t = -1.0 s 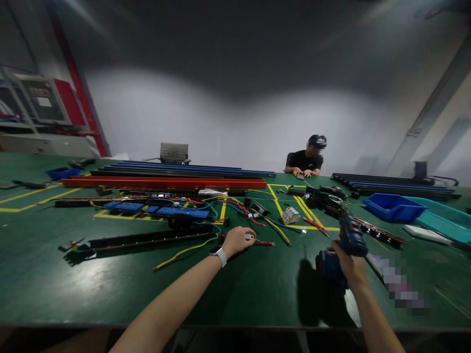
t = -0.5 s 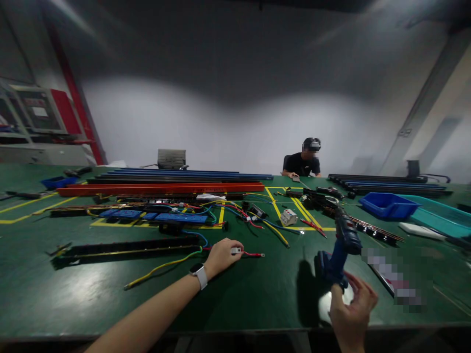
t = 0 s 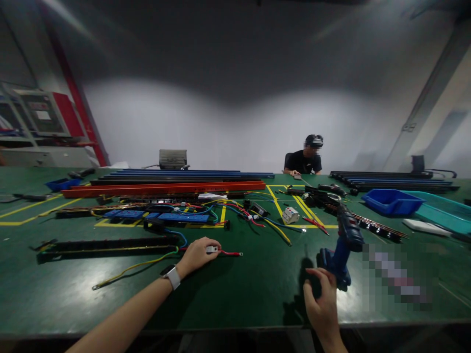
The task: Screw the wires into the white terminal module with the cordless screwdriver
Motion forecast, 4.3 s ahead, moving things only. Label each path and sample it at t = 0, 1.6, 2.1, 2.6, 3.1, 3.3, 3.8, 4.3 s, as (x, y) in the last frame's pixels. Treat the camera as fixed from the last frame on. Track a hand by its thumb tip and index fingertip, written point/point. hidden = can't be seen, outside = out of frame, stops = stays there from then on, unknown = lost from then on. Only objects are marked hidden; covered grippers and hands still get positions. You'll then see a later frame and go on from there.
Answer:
white terminal module with red wires: (210, 250) hidden hidden (180, 234) (191, 243) (199, 249) stops
black socket strip with wires: (110, 248) (99, 247) (88, 249) (82, 247) stops
right hand: (308, 279)/(309, 271) (142, 255)/(147, 236) (136, 255)/(139, 241) (196, 244)/(189, 240) (233, 243)/(227, 241) (237, 243)/(231, 240) stops

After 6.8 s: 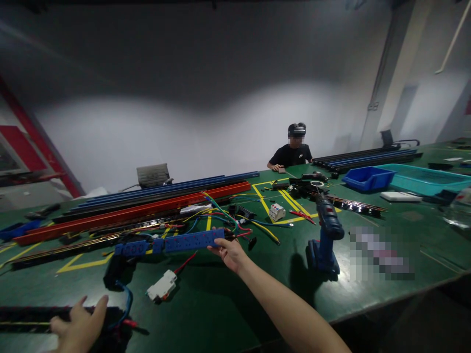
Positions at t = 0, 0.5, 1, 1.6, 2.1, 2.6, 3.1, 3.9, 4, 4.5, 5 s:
white terminal module: (276, 215) (276, 215) (276, 215) (276, 215) (275, 213) (274, 212) (264, 222) (255, 236) (254, 235) (253, 237) (252, 241)
right hand: (217, 240)/(221, 228) (217, 239)/(220, 228) (217, 242)/(221, 225) (224, 233)/(224, 232) unknown

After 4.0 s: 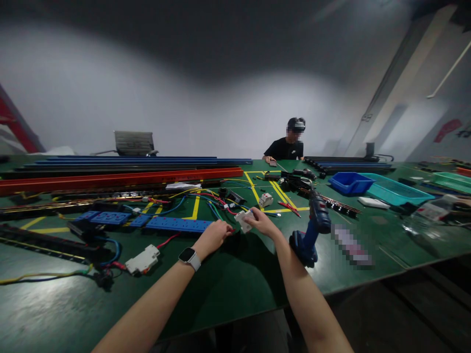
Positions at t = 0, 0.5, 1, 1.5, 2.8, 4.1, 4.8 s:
blue cordless screwdriver: (312, 230) (312, 230) (312, 230) (312, 230) (312, 230) (269, 254) (269, 256)
white terminal module: (244, 221) (243, 222) (241, 225) (240, 230) (243, 225) (237, 217) (236, 218)
left hand: (230, 232)/(233, 231) (231, 230)/(232, 229) (231, 230)/(231, 231) (231, 232)/(233, 233) (237, 228)/(236, 225) (235, 218)/(234, 215) (236, 219)/(233, 216)
right hand: (245, 218)/(247, 217) (246, 224)/(242, 217) (244, 226)/(241, 220) (242, 229)/(240, 224) (325, 251)/(328, 248) (251, 242)/(255, 241) (252, 246)/(254, 242)

